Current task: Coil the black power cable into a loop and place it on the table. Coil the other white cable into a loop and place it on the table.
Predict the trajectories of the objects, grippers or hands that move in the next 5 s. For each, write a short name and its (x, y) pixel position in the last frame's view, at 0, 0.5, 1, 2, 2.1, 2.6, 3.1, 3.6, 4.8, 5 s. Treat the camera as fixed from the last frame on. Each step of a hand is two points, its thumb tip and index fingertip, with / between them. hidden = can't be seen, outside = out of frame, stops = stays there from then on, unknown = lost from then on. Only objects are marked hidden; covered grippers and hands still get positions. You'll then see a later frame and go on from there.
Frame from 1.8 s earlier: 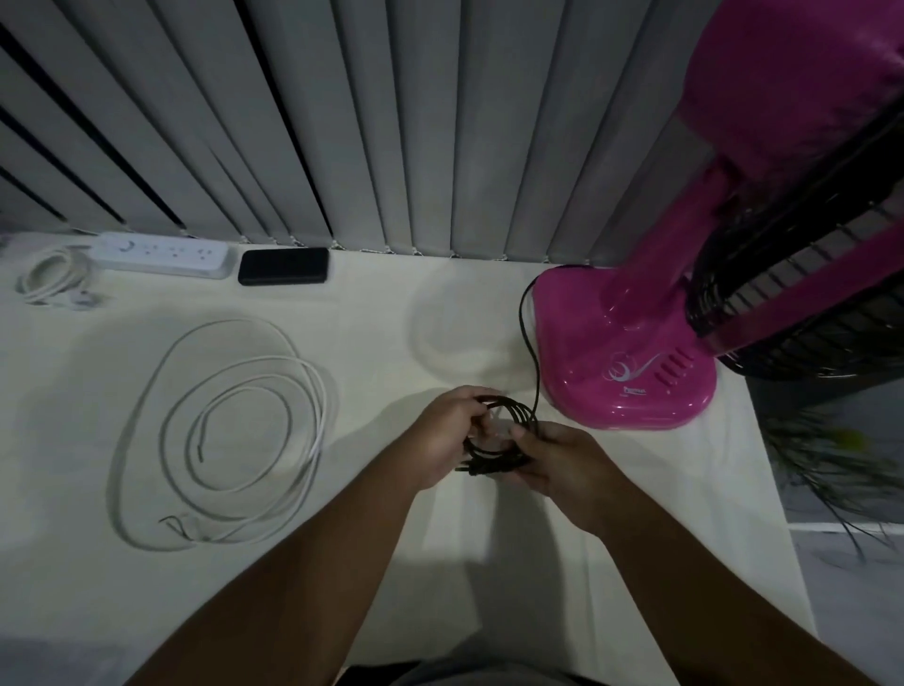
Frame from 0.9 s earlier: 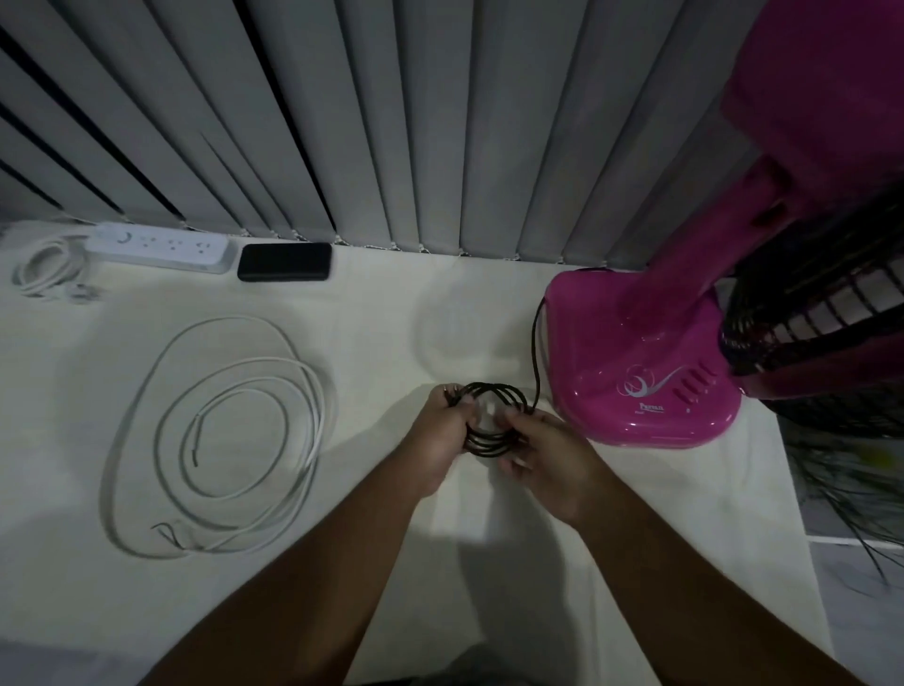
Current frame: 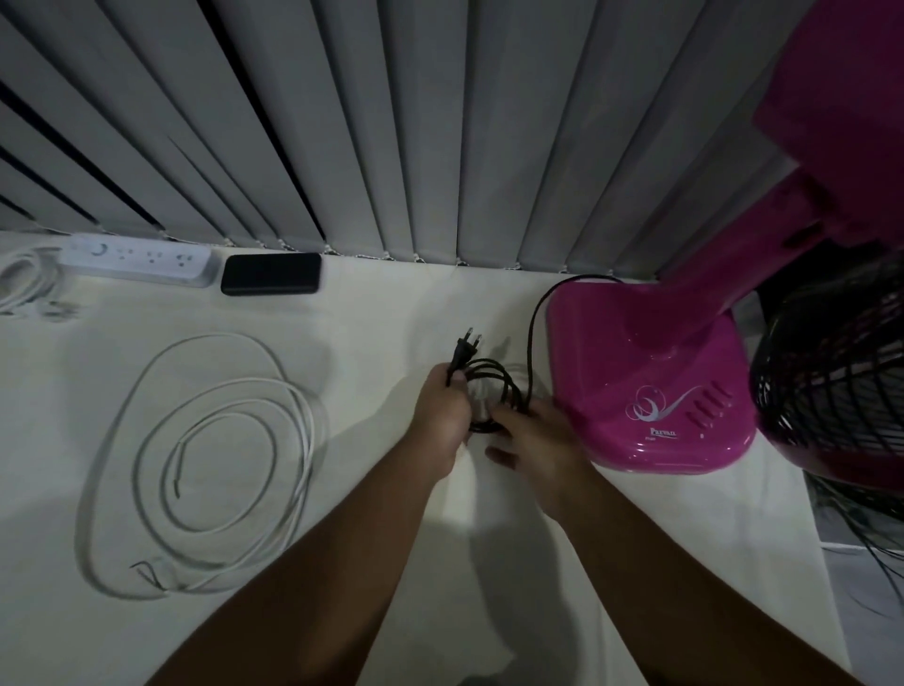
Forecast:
black fan power cable: (489, 390) (487, 377) (489, 379) (491, 364) (488, 368) (486, 371) (490, 367) (483, 365) (474, 371) (474, 371)
left hand: (457, 375)/(471, 372) (457, 352)/(480, 358) (454, 358)/(474, 365) (472, 344)/(480, 368) (467, 348)/(476, 372) (459, 351)/(474, 365) (467, 360)/(455, 342) (467, 382)/(455, 342) (257, 527)/(247, 478) (218, 609)/(228, 548)
right hand: (486, 404)/(485, 400) (501, 385)/(493, 388) (498, 379)/(490, 381) (509, 360)/(500, 353) (506, 363)/(499, 355) (509, 368)/(491, 364) (506, 367)/(498, 364) (501, 385)/(512, 346) (335, 510)/(343, 447) (275, 531)/(290, 471)

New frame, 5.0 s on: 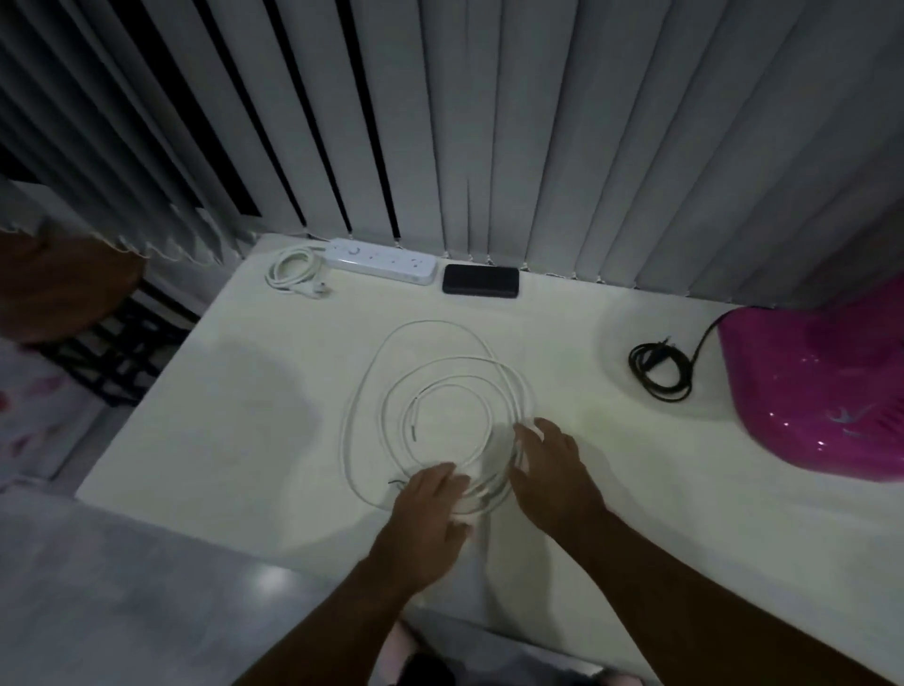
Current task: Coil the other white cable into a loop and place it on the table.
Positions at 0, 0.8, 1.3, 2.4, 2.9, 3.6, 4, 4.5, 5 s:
white cable with stripped ends: (435, 414) (433, 416) (439, 394) (427, 420) (426, 427) (425, 427) (422, 428) (424, 421) (423, 430)
left hand: (465, 524)/(465, 480) (435, 507)/(429, 499) (386, 417)/(383, 421) (414, 318)/(423, 303) (439, 348)/(454, 343) (421, 339)/(422, 356) (423, 325)/(424, 349) (399, 335)/(407, 342) (409, 336)/(417, 348)
right hand: (515, 466)/(520, 424) (490, 483)/(519, 449) (489, 426)/(500, 413) (456, 366)/(434, 353) (462, 345)/(455, 344) (447, 346)/(424, 342) (434, 342)/(434, 323) (454, 358)/(461, 343) (446, 364)/(425, 355)

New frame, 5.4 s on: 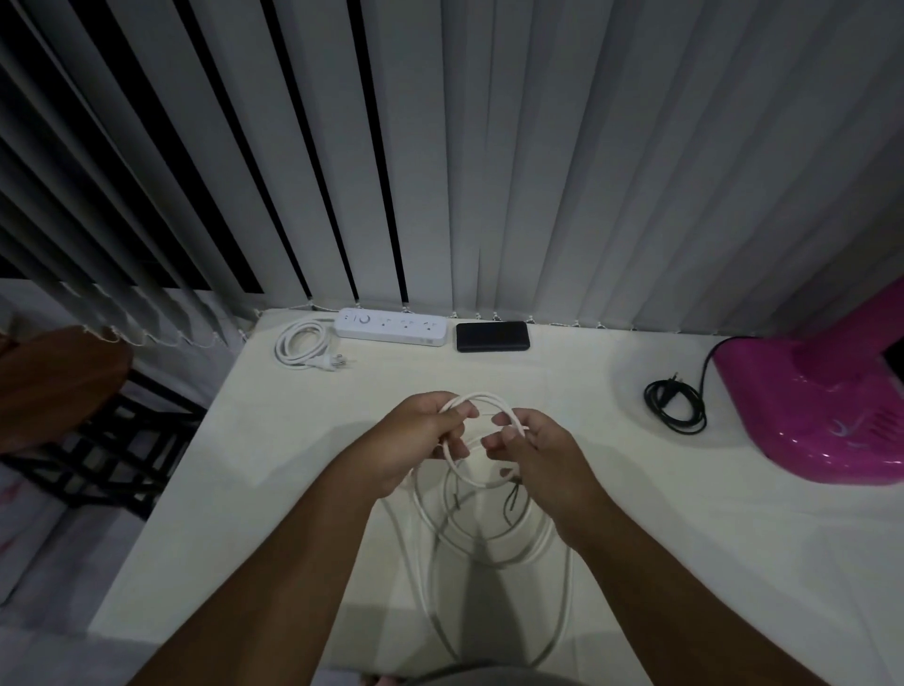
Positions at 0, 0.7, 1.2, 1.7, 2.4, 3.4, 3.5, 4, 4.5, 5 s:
white cable with stripped ends: (484, 484) (490, 472) (489, 486) (494, 462) (490, 492) (492, 482) (490, 488) (482, 482) (488, 470) (484, 470)
left hand: (465, 407)/(476, 420) (469, 413)/(486, 426) (482, 408)/(489, 424) (465, 442)/(487, 425) (453, 439)/(472, 402) (470, 460)/(484, 450) (470, 465)/(492, 465) (438, 438)/(458, 417) (453, 455)/(469, 453) (450, 432)/(477, 419)
right hand: (507, 425)/(493, 423) (525, 408)/(516, 405) (506, 393)/(489, 388) (535, 401)/(515, 386) (501, 401)/(478, 409) (518, 430)/(508, 429) (516, 435)/(508, 435) (497, 438)/(484, 418) (512, 448)/(497, 437) (508, 446)/(485, 430)

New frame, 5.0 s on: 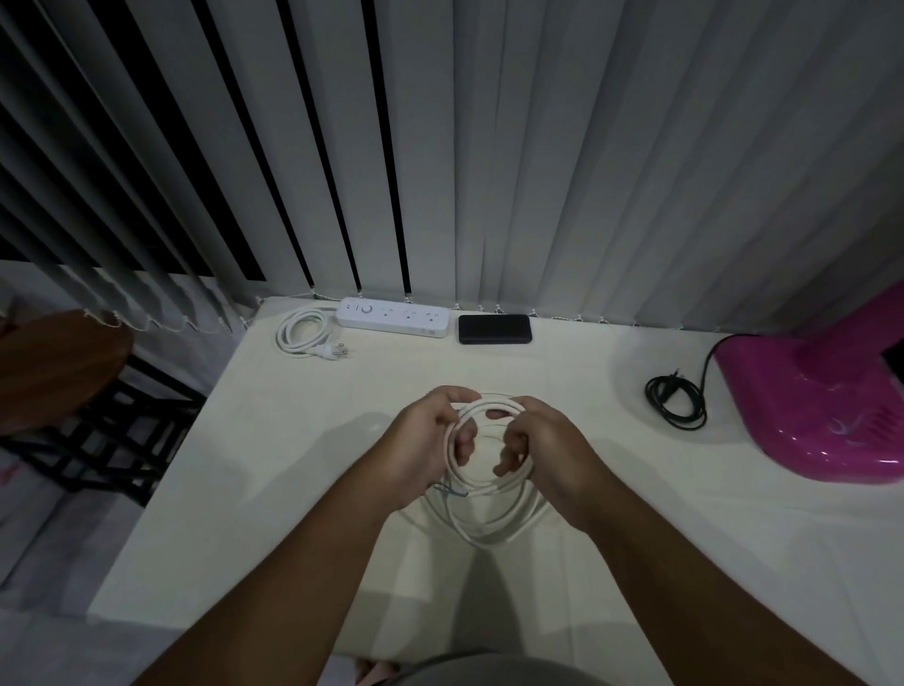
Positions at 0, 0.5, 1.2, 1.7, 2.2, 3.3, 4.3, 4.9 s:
white cable with stripped ends: (486, 460) (489, 452) (492, 460) (487, 468) (494, 477) (500, 455) (501, 440) (494, 456)
left hand: (453, 421)/(480, 409) (463, 448)/(483, 437) (458, 443)/(476, 405) (444, 429)/(461, 413) (473, 456)/(475, 426) (469, 420)/(494, 415) (473, 402)/(480, 398) (467, 416)/(479, 416)
right hand: (511, 437)/(488, 421) (521, 437)/(508, 436) (514, 426)/(513, 428) (511, 436)/(530, 385) (517, 432)/(523, 448) (515, 435)/(535, 403) (511, 433)/(508, 415) (513, 421)/(490, 396)

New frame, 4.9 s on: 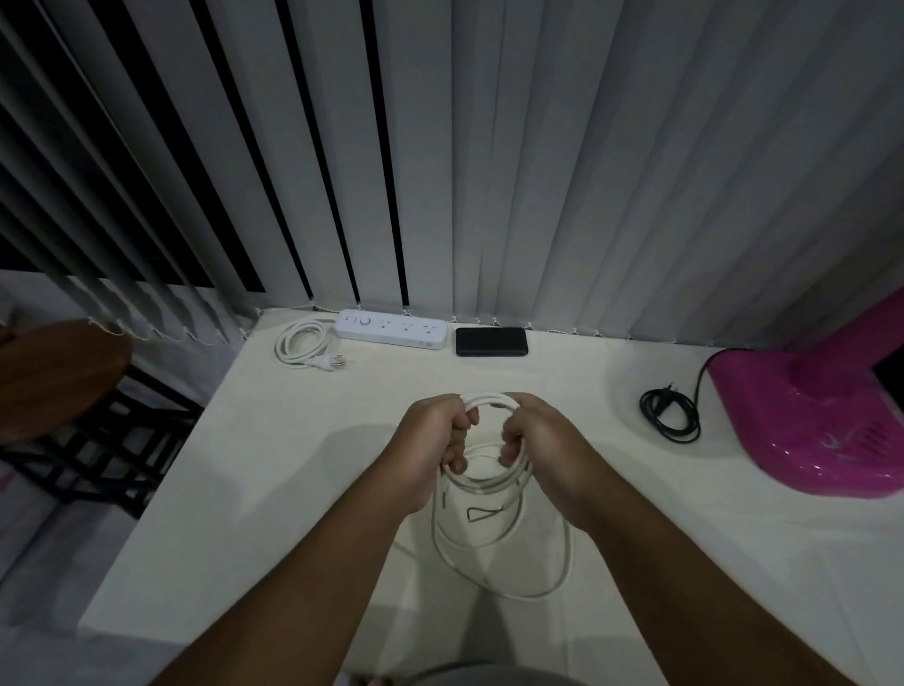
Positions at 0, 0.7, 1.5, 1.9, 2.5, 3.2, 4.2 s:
white cable with stripped ends: (489, 467) (488, 477) (498, 451) (469, 466) (485, 466) (480, 463) (475, 500)
left hand: (463, 427)/(474, 427) (448, 443)/(463, 443) (478, 480)/(492, 436) (436, 465)/(440, 454) (409, 399)/(469, 428) (429, 424)/(460, 443) (465, 420)/(467, 436)
right hand: (508, 432)/(485, 407) (499, 437)/(482, 415) (526, 442)/(525, 440) (488, 470)/(479, 465) (513, 441)/(523, 439) (491, 467)/(485, 444) (492, 471)/(479, 428)

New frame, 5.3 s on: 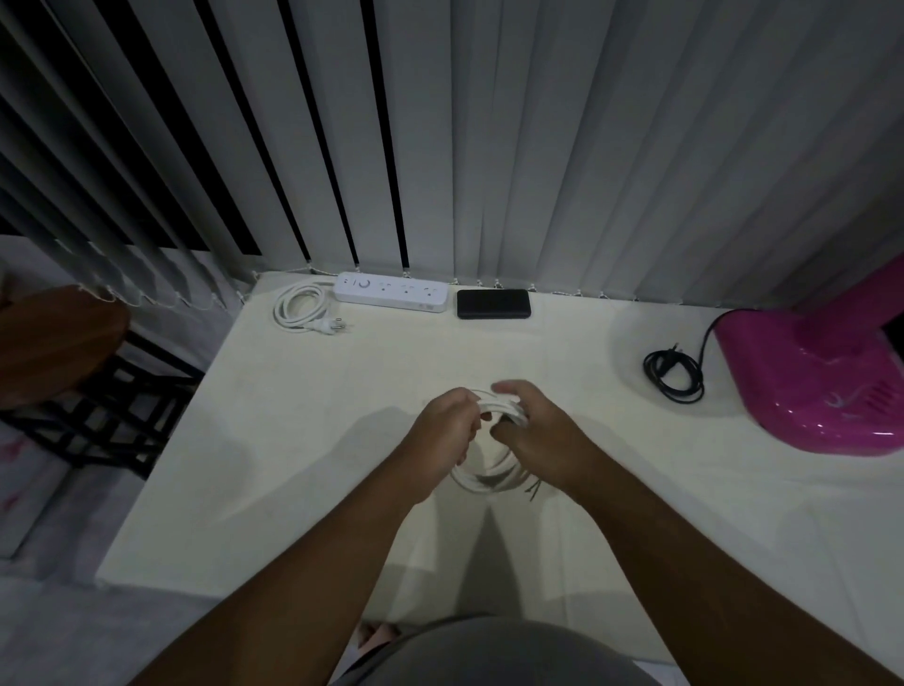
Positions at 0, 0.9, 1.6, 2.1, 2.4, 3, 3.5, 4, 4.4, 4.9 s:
white cable with stripped ends: (490, 443) (504, 468) (500, 451) (493, 462) (502, 432) (489, 418) (482, 447) (497, 425) (490, 432) (495, 440)
left hand: (469, 421)/(483, 424) (488, 452)/(502, 438) (478, 440)/(487, 435) (467, 435)/(481, 436) (440, 426)/(473, 441) (466, 426)/(480, 405) (477, 430)/(466, 438) (477, 417)/(459, 351) (478, 409)/(478, 404) (480, 413)/(483, 415)
right hand: (499, 427)/(490, 395) (508, 449)/(492, 446) (518, 420)/(513, 417) (511, 430)/(499, 429) (534, 409)/(527, 403) (509, 439)/(500, 442) (500, 449)/(508, 435) (520, 427)/(502, 415) (507, 430)/(497, 420) (515, 428)/(551, 404)

